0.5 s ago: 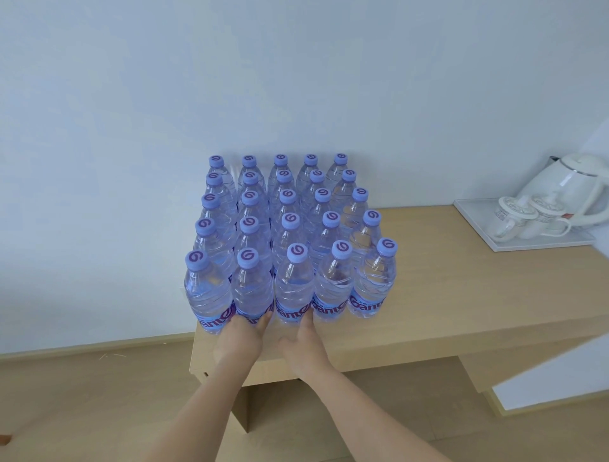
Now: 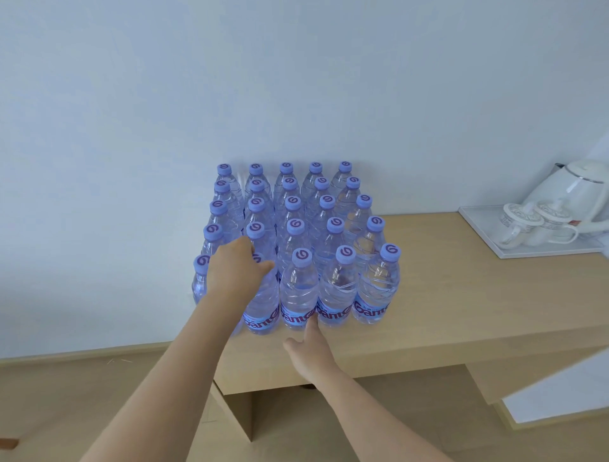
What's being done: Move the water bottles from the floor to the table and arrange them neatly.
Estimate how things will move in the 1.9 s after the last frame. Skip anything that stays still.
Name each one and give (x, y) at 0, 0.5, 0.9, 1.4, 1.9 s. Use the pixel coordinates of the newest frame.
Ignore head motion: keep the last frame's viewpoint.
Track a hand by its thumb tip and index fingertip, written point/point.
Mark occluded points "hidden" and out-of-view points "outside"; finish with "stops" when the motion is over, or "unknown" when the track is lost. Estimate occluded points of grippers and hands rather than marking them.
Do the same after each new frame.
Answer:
left hand: (268, 256)/(249, 256) (289, 250)/(268, 240) (313, 258)/(307, 253) (314, 258)/(303, 256) (361, 260)/(340, 256)
right hand: (290, 339)/(313, 303) (289, 340)/(313, 305) (287, 342)/(312, 307) (288, 338)/(312, 304) (330, 334)/(330, 324)

